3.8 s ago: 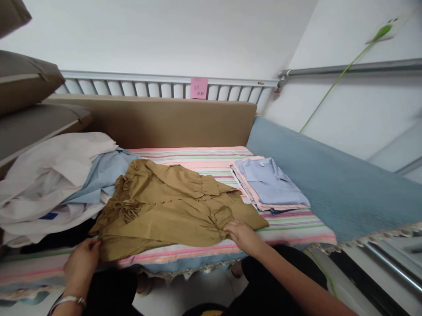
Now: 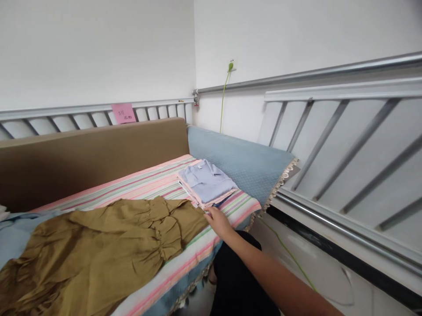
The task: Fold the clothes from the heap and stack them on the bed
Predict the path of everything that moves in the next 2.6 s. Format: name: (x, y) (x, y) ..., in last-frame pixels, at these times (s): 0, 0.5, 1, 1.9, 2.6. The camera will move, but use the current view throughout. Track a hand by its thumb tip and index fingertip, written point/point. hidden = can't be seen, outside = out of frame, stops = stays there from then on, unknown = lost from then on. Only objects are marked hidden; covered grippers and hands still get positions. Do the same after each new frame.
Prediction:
olive-brown blouse: (102, 255) (100, 265) (132, 255) (116, 266) (128, 258)
right hand: (206, 215)/(203, 210) (209, 221)/(206, 215) (212, 225)/(210, 224) (180, 252)/(175, 243) (184, 231)/(182, 231)

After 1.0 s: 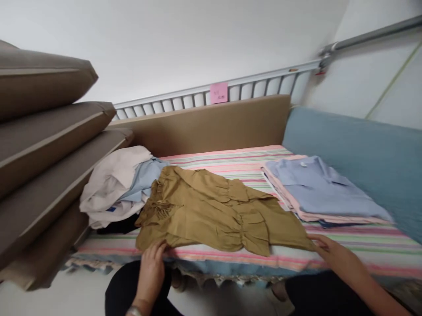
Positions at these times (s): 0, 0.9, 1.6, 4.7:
olive-brown blouse: (214, 213) (201, 213) (210, 213) (209, 198)
left hand: (160, 257)/(168, 244) (146, 233)/(146, 229) (142, 237)/(144, 230) (204, 209)/(204, 196)
right hand: (313, 239)/(306, 235) (260, 239)/(254, 227) (269, 223)/(265, 221) (241, 161)/(239, 161)

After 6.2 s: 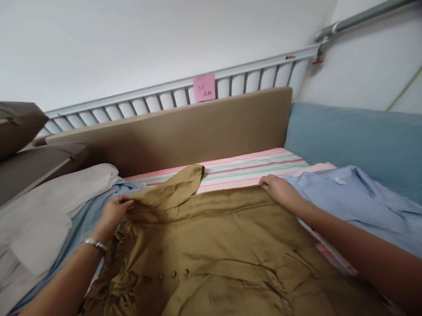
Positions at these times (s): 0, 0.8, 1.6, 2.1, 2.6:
olive-brown blouse: (218, 255) (218, 270) (197, 257) (189, 264) (206, 279)
right hand: (265, 186)/(261, 188) (267, 212)/(263, 213) (188, 180)/(190, 181) (200, 201)/(201, 199) (245, 312)/outside

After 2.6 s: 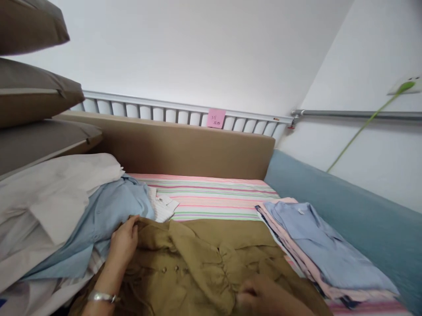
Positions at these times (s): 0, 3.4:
olive-brown blouse: (211, 268) (201, 261)
left hand: (134, 224)/(137, 216) (181, 244)/(179, 233)
right hand: (241, 293)/(244, 306) (284, 262)/(281, 253)

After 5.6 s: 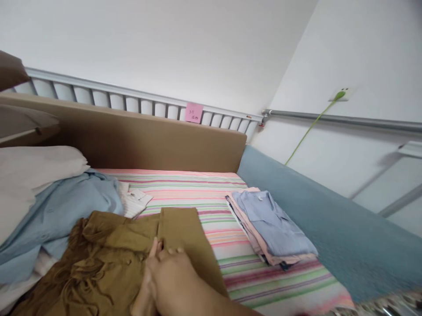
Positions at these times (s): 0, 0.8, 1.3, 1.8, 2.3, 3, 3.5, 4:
olive-brown blouse: (129, 263) (142, 289) (144, 285) (186, 286) (183, 283) (183, 284) (184, 279) (230, 266)
left hand: (160, 240)/(170, 237) (206, 294)/(195, 261) (207, 308)/(209, 286) outside/(255, 283) outside outside outside (225, 236)/(220, 236)
right hand: (154, 270)/(150, 262) (213, 241)/(209, 251) (201, 236)/(200, 238) (231, 244)/(228, 230) (213, 282)/(207, 263) (215, 305)/(205, 281) (191, 312)/(184, 285) unknown

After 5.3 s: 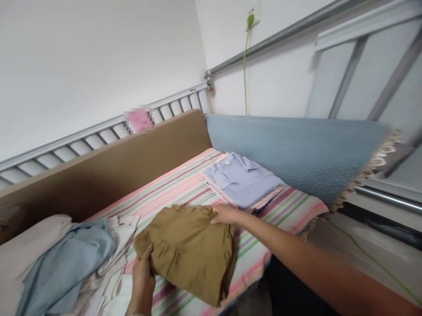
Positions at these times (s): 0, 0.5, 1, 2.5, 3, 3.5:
olive-brown blouse: (190, 248) (178, 275) (181, 273) (186, 267) (188, 240) (201, 204)
right hand: (212, 224)/(208, 220) (211, 227)/(207, 226) (207, 234)/(208, 235) (227, 244)/(229, 246) (210, 234)/(207, 230) (241, 198)/(234, 189)

